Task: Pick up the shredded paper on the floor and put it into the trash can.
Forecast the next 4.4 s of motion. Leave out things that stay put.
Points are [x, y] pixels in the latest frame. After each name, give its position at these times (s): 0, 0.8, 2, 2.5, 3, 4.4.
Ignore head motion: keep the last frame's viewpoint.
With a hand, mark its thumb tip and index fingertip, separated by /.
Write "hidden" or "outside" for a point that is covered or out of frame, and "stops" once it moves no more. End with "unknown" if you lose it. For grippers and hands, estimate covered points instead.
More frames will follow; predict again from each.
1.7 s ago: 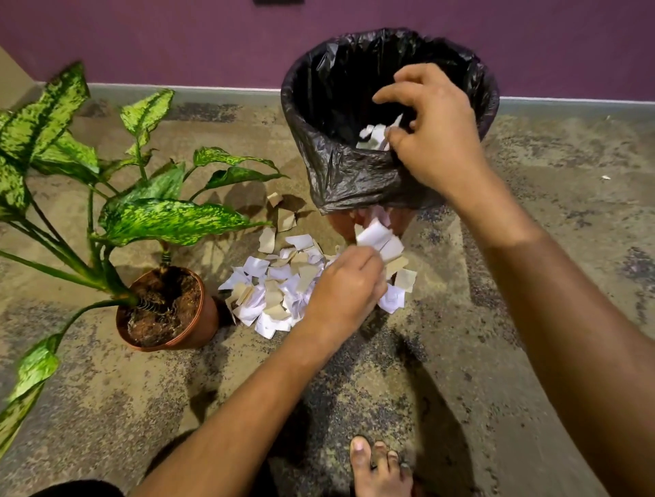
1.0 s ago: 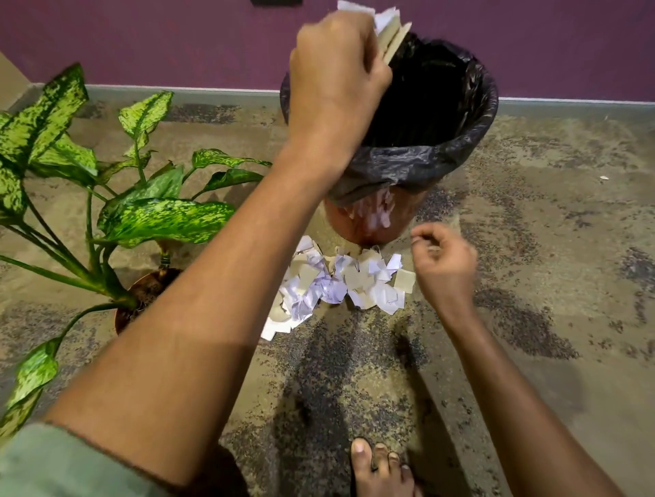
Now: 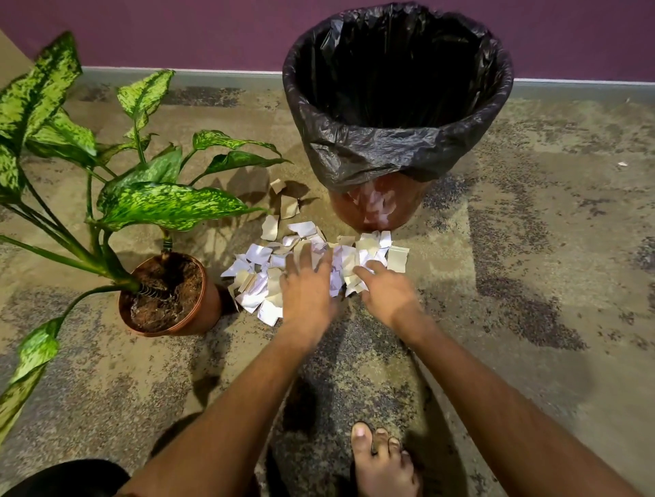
white and beige paper scraps: [317, 271] [397, 139] [284, 267] [304, 270] [293, 270] [398, 172]
left hand: [320, 301]/[323, 252] [359, 244]/[372, 237] [350, 252]/[371, 209] [303, 314]/[285, 267] [288, 309]/[292, 294] [386, 197]/[384, 176]
right hand: [369, 287]/[357, 268] [430, 127]/[406, 110] [391, 258]/[388, 241] [351, 304]/[355, 238] [353, 288]/[331, 273] [464, 60]/[443, 49]

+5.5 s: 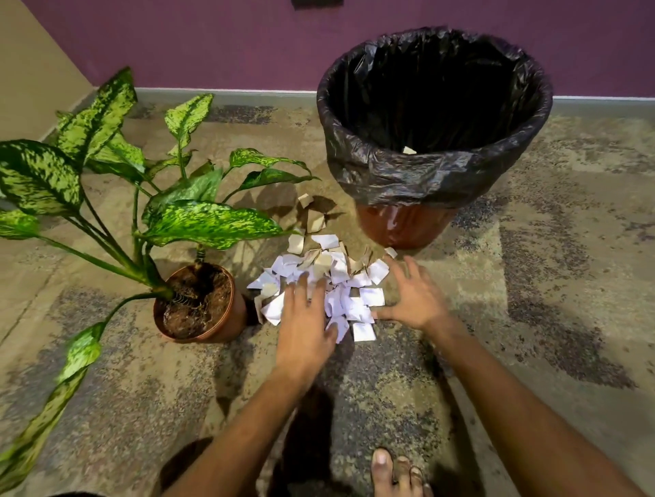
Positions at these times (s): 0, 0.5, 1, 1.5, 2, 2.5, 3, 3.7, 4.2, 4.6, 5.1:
white and beige paper scraps: [322, 285] [305, 288] [329, 298] [327, 301] [369, 249] [383, 108] [396, 81] [312, 283] [325, 300] [332, 321] [336, 316]
left hand: [334, 320]/[322, 278] [301, 326]/[278, 271] [299, 307]/[302, 300] [314, 301]/[304, 304] [357, 239]/[363, 222] [378, 137]/[385, 112] [390, 104]/[391, 102] [404, 244]/[408, 221] [333, 357]/[314, 295] [320, 334]/[327, 319] [313, 327]/[317, 323]
right hand: [370, 315]/[387, 254] [332, 315]/[309, 267] [375, 307]/[353, 302] [359, 334]/[340, 307] [400, 254]/[386, 245] [489, 70]/[466, 58] [464, 84]/[445, 60] [401, 298]/[402, 273] [368, 353]/[358, 281] [350, 325]/[340, 312] [371, 311]/[369, 309]

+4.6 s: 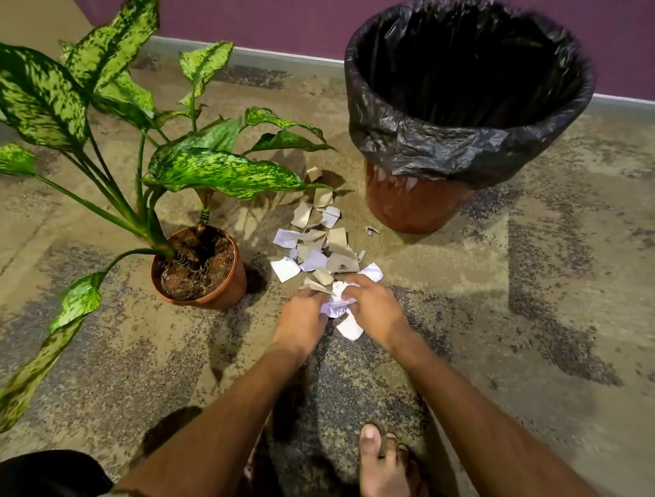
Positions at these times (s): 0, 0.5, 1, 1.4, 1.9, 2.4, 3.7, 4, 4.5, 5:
white and beige paper scraps: [334, 297] [339, 292] [346, 304] [350, 304] [344, 290] [443, 126] [325, 237] [360, 312] [408, 206] [314, 242]
left hand: [321, 309]/[328, 295] [314, 302]/[318, 298] [330, 312]/[338, 313] [333, 310]/[341, 305] [327, 286]/[335, 281] [393, 150]/[419, 122] [380, 284]/[391, 265] [318, 310]/[309, 279] [314, 317]/[276, 271] [325, 323]/[275, 278]
right hand: [351, 303]/[342, 290] [373, 292]/[371, 289] [360, 306]/[356, 304] [374, 301]/[366, 299] [378, 282]/[375, 275] [536, 75]/[510, 56] [353, 335]/[365, 279] [369, 316]/[354, 298] [428, 188]/[418, 175] [487, 126]/[495, 93]

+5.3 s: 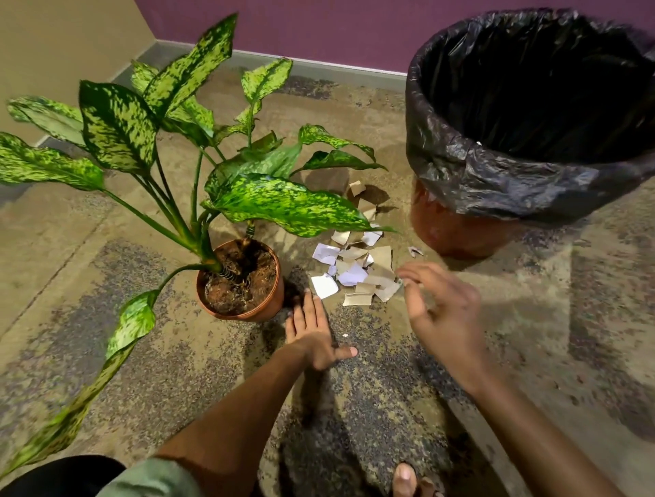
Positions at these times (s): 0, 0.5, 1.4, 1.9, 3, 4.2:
white and beige paper scraps: [355, 263] [360, 284] [384, 351] [391, 372] [399, 351] [416, 369]
left hand: [360, 350]/[313, 297] [357, 354]/[314, 297] [355, 360]/[320, 292] [383, 404]/[381, 321] [383, 378]/[399, 310] [392, 333]/[412, 316]
right hand: [410, 282]/[396, 270] [338, 215]/[345, 189] [371, 298]/[370, 260] [388, 358]/[382, 317] [443, 371]/[425, 321] [645, 102]/outside

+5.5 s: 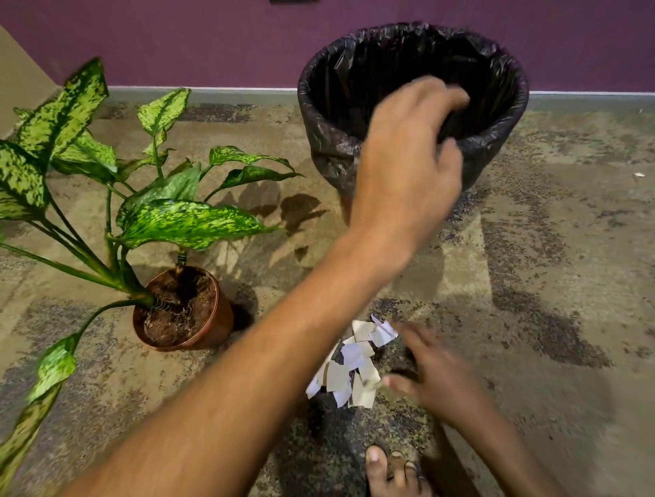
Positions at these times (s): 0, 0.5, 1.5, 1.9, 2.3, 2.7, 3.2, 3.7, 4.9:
white and beige paper scraps: [353, 362] [348, 342] [344, 351] [337, 353] [333, 351] [417, 247] [382, 281] [406, 97] [339, 323]
left hand: [442, 142]/[453, 94] [337, 366]/[333, 315] [302, 374]/[307, 334] [298, 363]/[312, 348] [300, 342]/[301, 337] [388, 250]/[387, 240] [381, 124]/[385, 77] [323, 283]/[334, 251] [318, 352]/[326, 341]
right hand: [381, 376]/[391, 316] [370, 387]/[358, 352] [460, 84]/[452, 73] [379, 204]/[386, 174] [360, 418]/[340, 374] [365, 397]/[345, 378] [401, 299]/[397, 281] [439, 106]/[421, 96] [355, 341]/[342, 314]

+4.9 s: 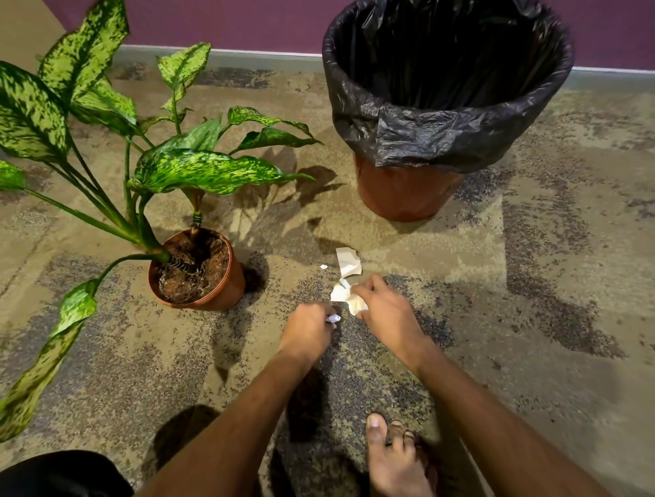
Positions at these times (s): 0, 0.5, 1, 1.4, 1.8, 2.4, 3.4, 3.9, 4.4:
white and beige paper scraps: [348, 297] [415, 221] [454, 60] [425, 106] [352, 265] [343, 271] [320, 293] [320, 235] [436, 60]
left hand: [326, 322]/[334, 312] [336, 314]/[346, 303] [370, 276]/[379, 251] [417, 118]/[424, 89] [411, 115]/[429, 54] [316, 343]/[314, 311] [319, 343]/[327, 333] [322, 262]/[319, 252] [395, 83]/[397, 30]
right hand: [363, 314]/[352, 287] [400, 230]/[400, 218] [445, 50]/[442, 7] [515, 104]/[500, 87] [385, 284]/[383, 265] [352, 294]/[327, 253] [335, 298]/[323, 292] [329, 234]/[320, 231] [465, 66]/[452, 11]

